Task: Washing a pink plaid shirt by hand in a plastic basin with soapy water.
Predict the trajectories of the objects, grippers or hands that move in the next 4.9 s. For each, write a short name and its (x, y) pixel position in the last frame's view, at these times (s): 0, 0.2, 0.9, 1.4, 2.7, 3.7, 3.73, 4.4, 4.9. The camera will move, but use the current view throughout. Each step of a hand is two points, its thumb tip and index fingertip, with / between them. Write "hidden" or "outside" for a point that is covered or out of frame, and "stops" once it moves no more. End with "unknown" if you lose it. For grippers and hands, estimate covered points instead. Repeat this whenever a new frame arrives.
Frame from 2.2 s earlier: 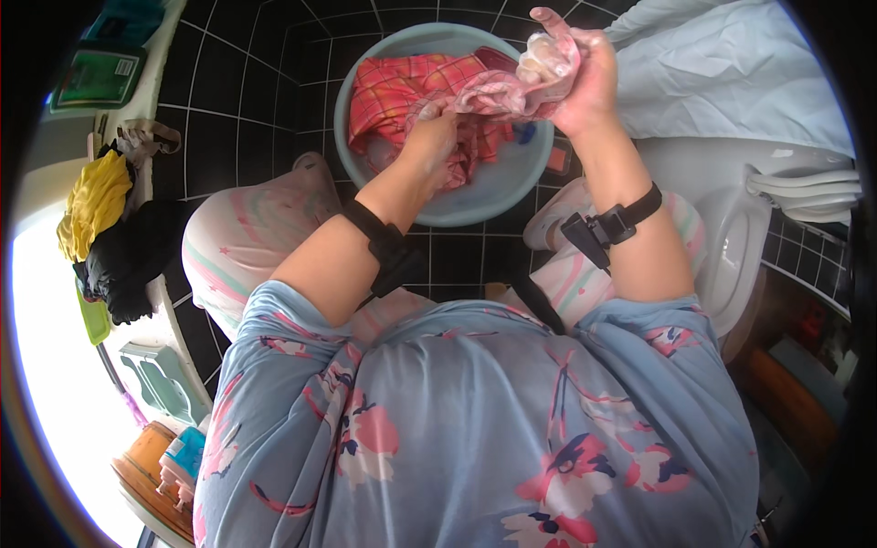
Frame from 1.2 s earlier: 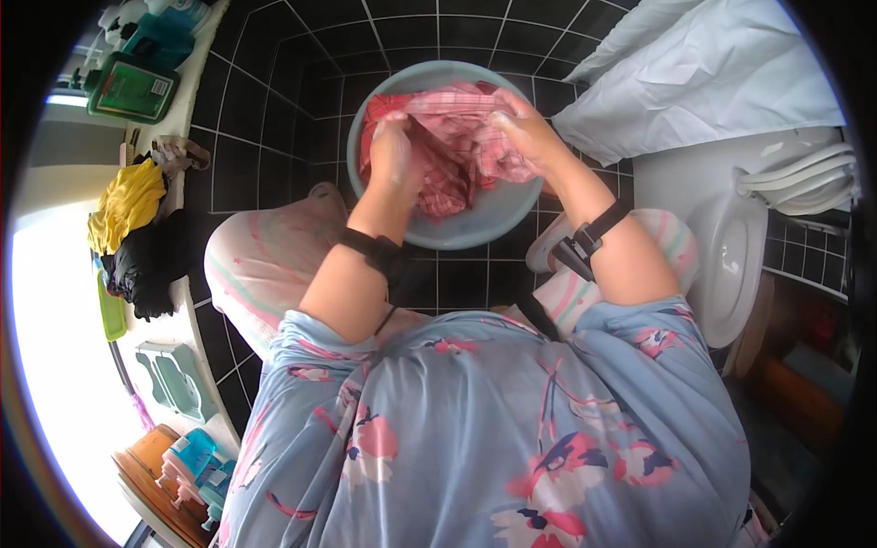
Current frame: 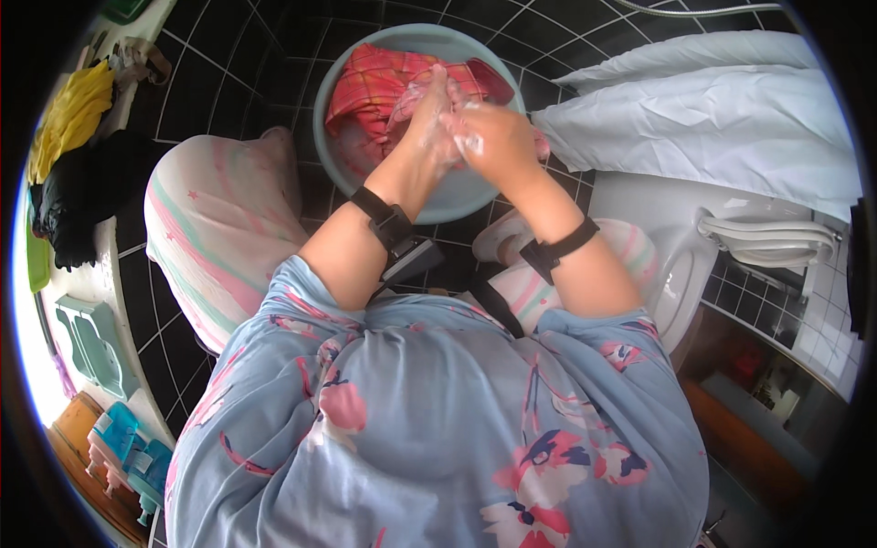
pink plaid shirt: (408, 99) (404, 99) (391, 99) (408, 99) (406, 98) (447, 113) (447, 112) (406, 100) (408, 99)
left hand: (438, 68)/(455, 86) (438, 71)/(459, 82) (443, 69)/(466, 87) (398, 74)/(420, 90) (433, 72)/(450, 88) (434, 44)/(459, 51) (432, 43)/(457, 48) (445, 74)/(469, 90) (433, 77)/(452, 99)
right hand: (450, 121)/(462, 127) (454, 122)/(458, 121) (440, 138)/(449, 137) (432, 118)/(445, 125) (434, 116)/(455, 130) (462, 95)/(457, 90) (459, 108)/(455, 96) (464, 94)/(474, 96) (413, 135)/(442, 147)

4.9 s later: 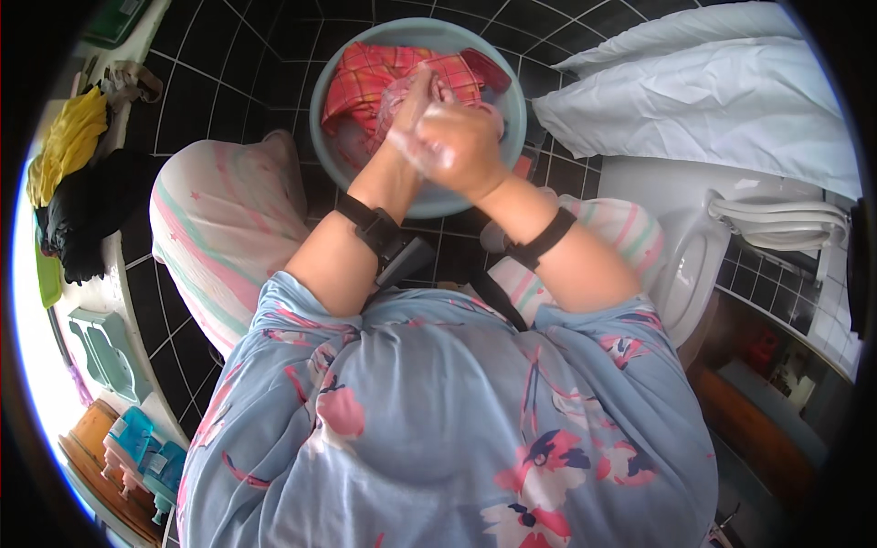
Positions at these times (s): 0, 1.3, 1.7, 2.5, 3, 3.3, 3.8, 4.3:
pink plaid shirt: (397, 93) (409, 101) (405, 90) (402, 94) (402, 93) (402, 92) (423, 91) (428, 80)
left hand: (423, 69)/(444, 90) (436, 71)/(481, 93) (396, 79)/(464, 85) (450, 82)/(460, 98) (442, 87)/(461, 97) (445, 92)/(463, 98) (453, 95)/(476, 99) (427, 88)/(456, 94)
right hand: (402, 128)/(433, 139) (458, 70)/(453, 97) (445, 107)/(451, 90) (433, 102)/(445, 112) (436, 100)/(442, 100) (429, 111)/(424, 100) (439, 100)/(432, 94) (419, 118)/(412, 107)

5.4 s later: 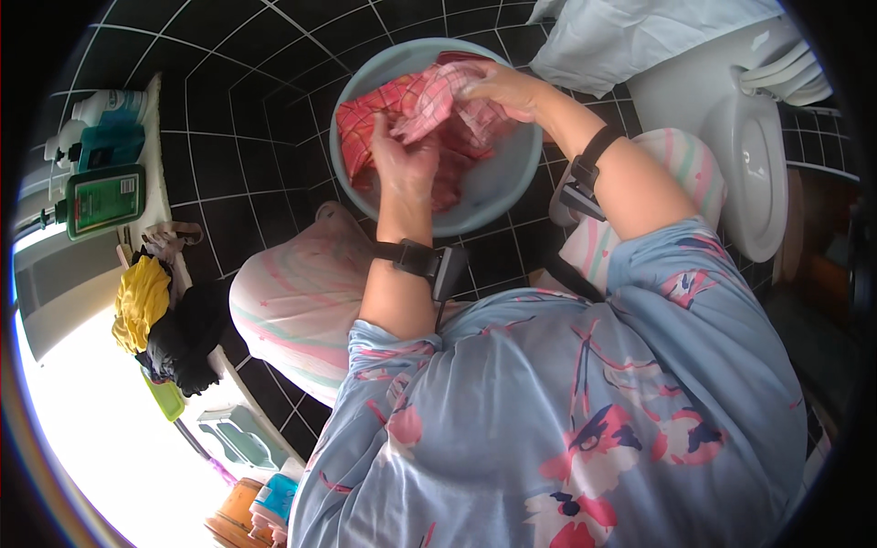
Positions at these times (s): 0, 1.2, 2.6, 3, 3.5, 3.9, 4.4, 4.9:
pink plaid shirt: (422, 118) (410, 119) (412, 128) (387, 137) (402, 128) (407, 127) (422, 131) (420, 139)
left hand: (374, 114)/(392, 101) (411, 117)/(445, 109) (387, 159)/(432, 104) (418, 110)/(448, 108) (421, 119)/(444, 114) (425, 123)/(451, 119) (426, 148)/(434, 166) (432, 174)/(440, 174)
right hand: (458, 94)/(435, 78) (397, 177)/(424, 167) (447, 68)/(440, 67) (421, 158)/(440, 153) (415, 146)/(432, 145) (423, 158)/(432, 150) (465, 178)/(459, 164) (450, 178)/(453, 176)

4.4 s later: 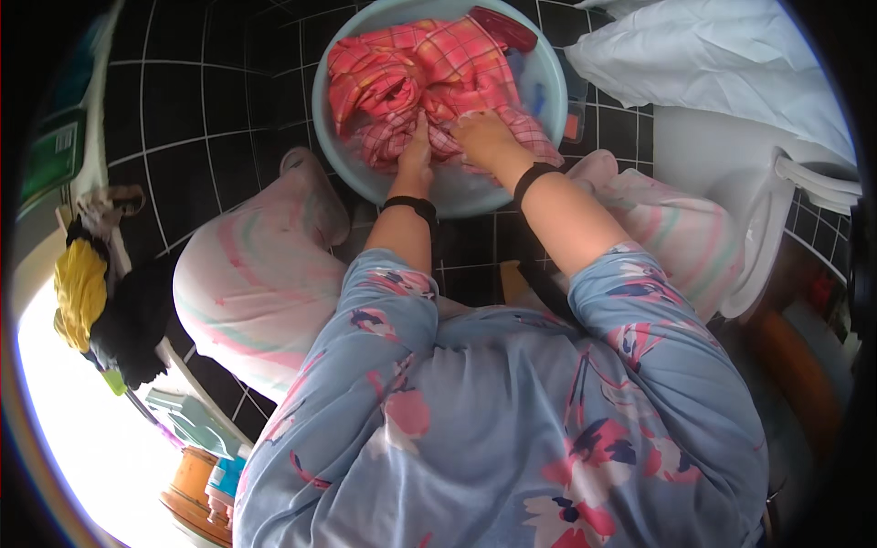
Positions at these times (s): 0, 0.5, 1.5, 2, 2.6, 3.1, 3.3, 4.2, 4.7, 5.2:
pink plaid shirt: (422, 88) (416, 95) (429, 96) (434, 89) (422, 90) (426, 93) (419, 85) (404, 92) (424, 98) (422, 89)
left hand: (422, 109)/(424, 127) (419, 134)/(427, 136) (421, 113)/(427, 118) (436, 117)/(446, 118) (431, 107)/(445, 105) (417, 119)/(426, 124) (426, 135)/(429, 139) (440, 106)/(450, 110) (418, 96)/(442, 102) (388, 107)/(391, 105)
right hand: (458, 152)/(455, 134) (442, 148)/(445, 145) (457, 179)/(462, 165) (453, 110)/(453, 105) (423, 113)/(431, 106) (452, 157)/(447, 139) (463, 151)/(458, 141) (437, 98)/(441, 96) (461, 161)/(465, 138) (478, 162)/(489, 150)

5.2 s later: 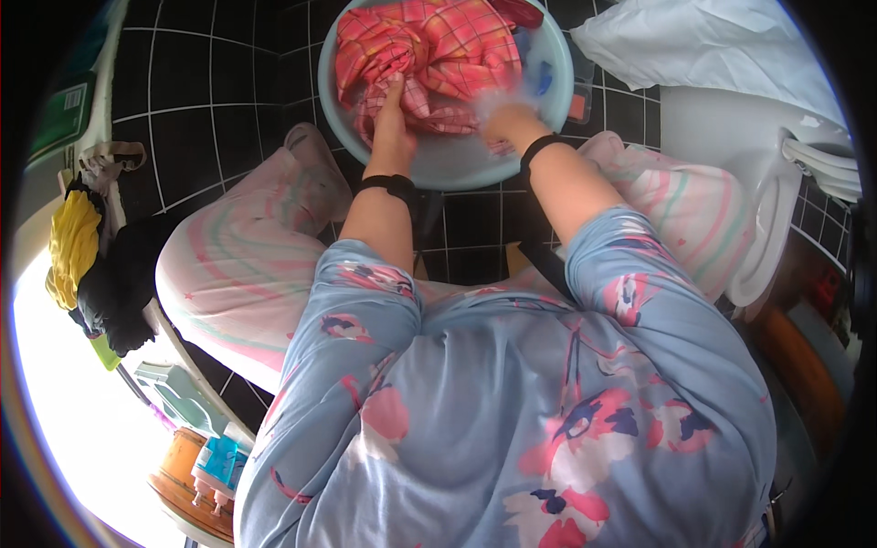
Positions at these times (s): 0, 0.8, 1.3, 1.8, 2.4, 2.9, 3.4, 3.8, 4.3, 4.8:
pink plaid shirt: (425, 66) (413, 60) (418, 69) (423, 72) (415, 70) (418, 65) (416, 68) (430, 71) (406, 74) (421, 68)
left hand: (389, 81)/(393, 82) (463, 79)/(448, 62) (444, 94)/(457, 102) (447, 120)/(432, 137) (431, 91)/(430, 107) (420, 66)/(467, 68) (443, 80)/(462, 86) (458, 111)/(458, 123) (442, 112)/(440, 120) (426, 68)/(464, 59)
right hand: (481, 139)/(493, 129) (420, 115)/(417, 70) (440, 86)/(457, 86) (480, 131)/(477, 119) (473, 123)/(469, 109) (464, 83)/(474, 55) (441, 83)/(452, 70) (469, 135)/(482, 122) (481, 129)/(476, 127) (443, 74)/(431, 52)

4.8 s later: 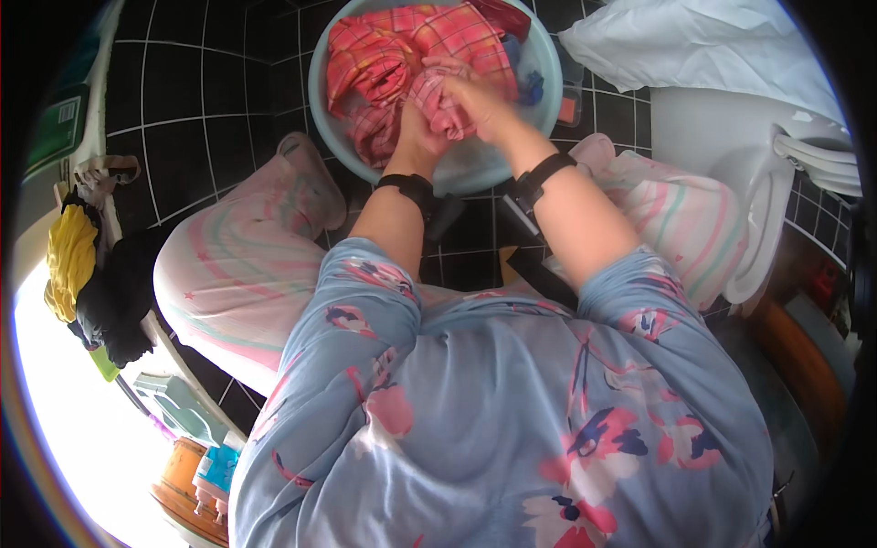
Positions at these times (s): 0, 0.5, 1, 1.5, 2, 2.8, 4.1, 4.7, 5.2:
pink plaid shirt: (417, 77) (413, 78) (412, 82) (420, 78) (412, 74) (418, 76) (411, 66) (425, 58) (410, 55)
left hand: (421, 76)/(458, 67) (440, 89)/(456, 88) (432, 110)/(433, 120) (434, 125)/(436, 128) (416, 74)/(446, 75) (430, 74)/(453, 75) (421, 72)/(446, 72) (448, 40)/(459, 40) (400, 36)/(430, 34)
right hand: (437, 82)/(425, 61) (420, 104)/(419, 93) (459, 156)/(452, 138) (461, 113)/(455, 115) (412, 120)/(417, 93) (438, 84)/(447, 67) (447, 66)/(455, 60) outside (450, 48)/(436, 35)

